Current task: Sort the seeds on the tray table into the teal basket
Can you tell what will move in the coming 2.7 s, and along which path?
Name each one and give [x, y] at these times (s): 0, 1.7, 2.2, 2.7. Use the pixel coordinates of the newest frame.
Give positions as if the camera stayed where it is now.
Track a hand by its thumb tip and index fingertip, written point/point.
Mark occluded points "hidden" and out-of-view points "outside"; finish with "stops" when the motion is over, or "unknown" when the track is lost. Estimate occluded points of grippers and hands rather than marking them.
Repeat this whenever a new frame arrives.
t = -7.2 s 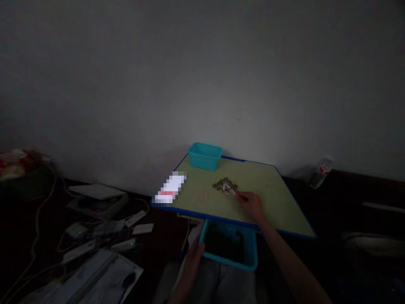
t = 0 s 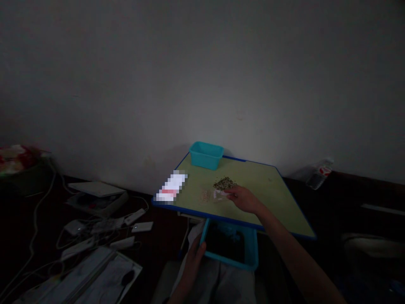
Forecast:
small clear plastic scoop: [220, 194] [245, 185] [243, 187] [242, 187]
right hand: [229, 197]/[223, 192] [253, 191]/[250, 189] [251, 193]/[248, 190] [250, 193]/[247, 191]

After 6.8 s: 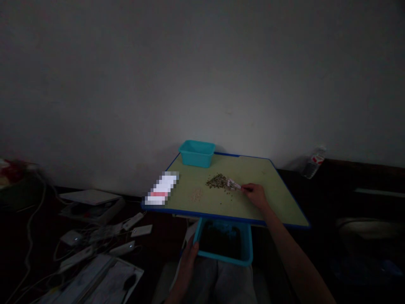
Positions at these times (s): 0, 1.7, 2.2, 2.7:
small clear plastic scoop: [234, 184] [232, 197] [227, 206] [225, 202]
right hand: [243, 189]/[240, 188] [240, 204]/[237, 202] [238, 212]/[234, 211] [235, 209]/[232, 207]

